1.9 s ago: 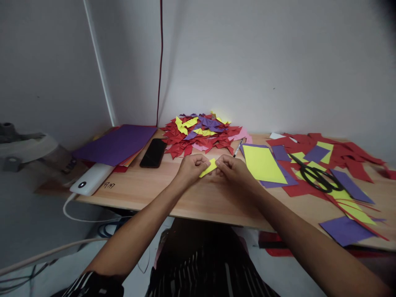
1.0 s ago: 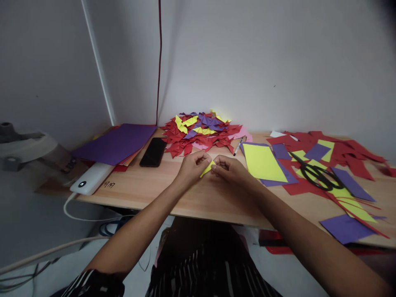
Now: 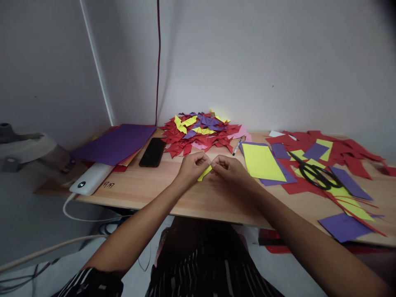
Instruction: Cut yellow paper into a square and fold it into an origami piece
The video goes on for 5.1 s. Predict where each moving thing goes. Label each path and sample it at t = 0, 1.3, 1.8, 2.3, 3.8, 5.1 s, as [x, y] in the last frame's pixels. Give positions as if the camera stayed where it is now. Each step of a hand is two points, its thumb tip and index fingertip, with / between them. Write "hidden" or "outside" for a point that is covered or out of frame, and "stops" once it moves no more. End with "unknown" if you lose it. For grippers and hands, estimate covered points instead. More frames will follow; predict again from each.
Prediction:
left hand: [212, 163]/[210, 167] [212, 170]/[208, 173] [216, 168]/[211, 176] unknown
right hand: [212, 166]/[214, 170] [216, 168]/[216, 171] [216, 163]/[222, 171] [217, 160]/[223, 169] [215, 160]/[219, 170] [216, 163]/[222, 172]

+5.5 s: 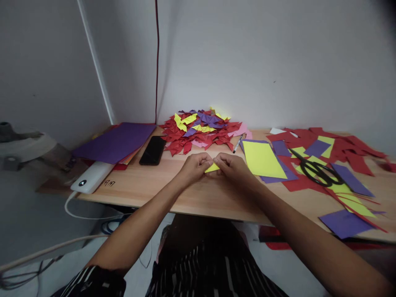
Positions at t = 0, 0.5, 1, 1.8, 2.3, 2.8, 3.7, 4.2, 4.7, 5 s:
small folded yellow paper: [212, 167] [211, 165] [212, 164] [212, 163] [212, 164] [212, 164] [213, 161] [212, 161] [211, 160] [212, 157]
left hand: [215, 162]/[211, 167] [214, 160]/[210, 165] [213, 160]/[210, 167] [211, 160]/[209, 166] [215, 162]/[209, 169] [213, 161]/[210, 167] [212, 161]/[208, 165] [213, 162]/[212, 162] [212, 166]/[214, 155] [209, 158]/[212, 151]
right hand: [215, 160]/[222, 169] [214, 162]/[219, 172] [214, 160]/[221, 172] [212, 163]/[217, 173] [214, 160]/[222, 172] [214, 159]/[223, 172] [211, 163]/[217, 172] [215, 158]/[219, 168] [215, 159]/[216, 159] [217, 156]/[218, 155]

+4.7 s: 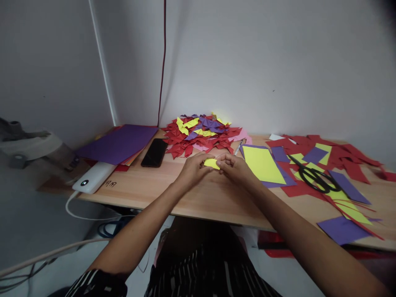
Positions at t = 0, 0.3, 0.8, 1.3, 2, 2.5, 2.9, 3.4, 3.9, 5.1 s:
left hand: [213, 169]/[215, 158] [210, 162]/[213, 155] [209, 161]/[208, 157] [207, 161]/[205, 161] [206, 162]/[206, 161] [209, 167]/[209, 164] [209, 168]/[210, 165] [210, 169]/[210, 164] [211, 172]/[210, 165] [210, 167]/[207, 164]
right hand: [216, 162]/[217, 162] [218, 160]/[219, 158] [215, 168]/[217, 166] [223, 167]/[220, 167] [213, 167]/[212, 166] [214, 166]/[213, 168] [214, 166]/[214, 167] [215, 167]/[216, 168] [214, 168]/[215, 169] [214, 161]/[216, 162]

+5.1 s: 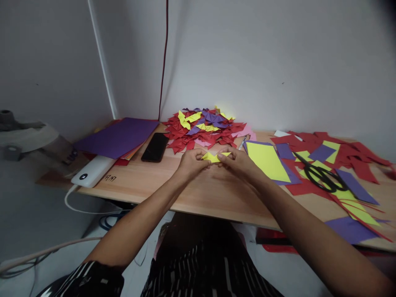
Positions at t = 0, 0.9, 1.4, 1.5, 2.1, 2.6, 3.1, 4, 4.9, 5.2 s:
left hand: [212, 163]/[209, 160] [218, 165]/[214, 163] [219, 168]/[215, 169] [218, 166]/[215, 168] [215, 163]/[213, 166] [215, 163]/[214, 166] [216, 162]/[216, 166] [215, 163]/[216, 161] [221, 162]/[219, 157] [220, 161]/[217, 156]
right hand: [216, 157]/[219, 158] [215, 156]/[222, 168] [214, 160]/[223, 169] [213, 160]/[224, 170] [213, 160]/[217, 163] [212, 160]/[215, 163] [215, 153]/[218, 163] [220, 158]/[224, 165] stops

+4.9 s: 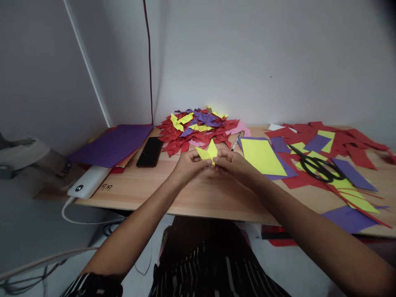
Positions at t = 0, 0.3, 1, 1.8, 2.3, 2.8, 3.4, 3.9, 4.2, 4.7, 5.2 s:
small folded yellow paper: [209, 153] [209, 152] [207, 152] [205, 151] [207, 146] [207, 142] [205, 142] [205, 141] [204, 142] stops
left hand: [214, 162]/[212, 157] [212, 162]/[210, 156] [209, 157]/[206, 155] [208, 156]/[202, 152] [215, 152]/[206, 158] [214, 147]/[204, 154] stops
right hand: [212, 160]/[218, 164] [210, 161]/[217, 163] [208, 161]/[215, 163] [207, 161]/[211, 167] [209, 158]/[211, 164] [207, 151]/[210, 160] [207, 150]/[210, 161] [208, 149]/[210, 160] [207, 151]/[210, 163] stops

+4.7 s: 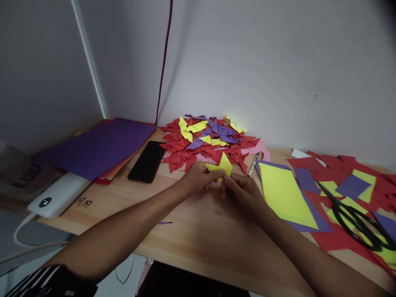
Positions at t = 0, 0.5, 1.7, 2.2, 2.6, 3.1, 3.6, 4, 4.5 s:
small folded yellow paper: [222, 166] [219, 169] [216, 176] [215, 177] [219, 170] stops
left hand: [225, 171]/[216, 181] [229, 173]/[219, 181] [230, 174]/[223, 178] [227, 170]/[223, 176] [230, 175]/[222, 180] [229, 176]/[215, 184] [226, 174]/[220, 187] [228, 175]/[222, 187] [225, 175]/[216, 186]
right hand: [222, 177]/[224, 195] [221, 179]/[222, 197] [218, 184]/[221, 202] [218, 184]/[221, 202] [222, 179]/[224, 196] [225, 176]/[225, 193] [224, 176]/[225, 192] [224, 177]/[227, 195] [224, 181]/[226, 194]

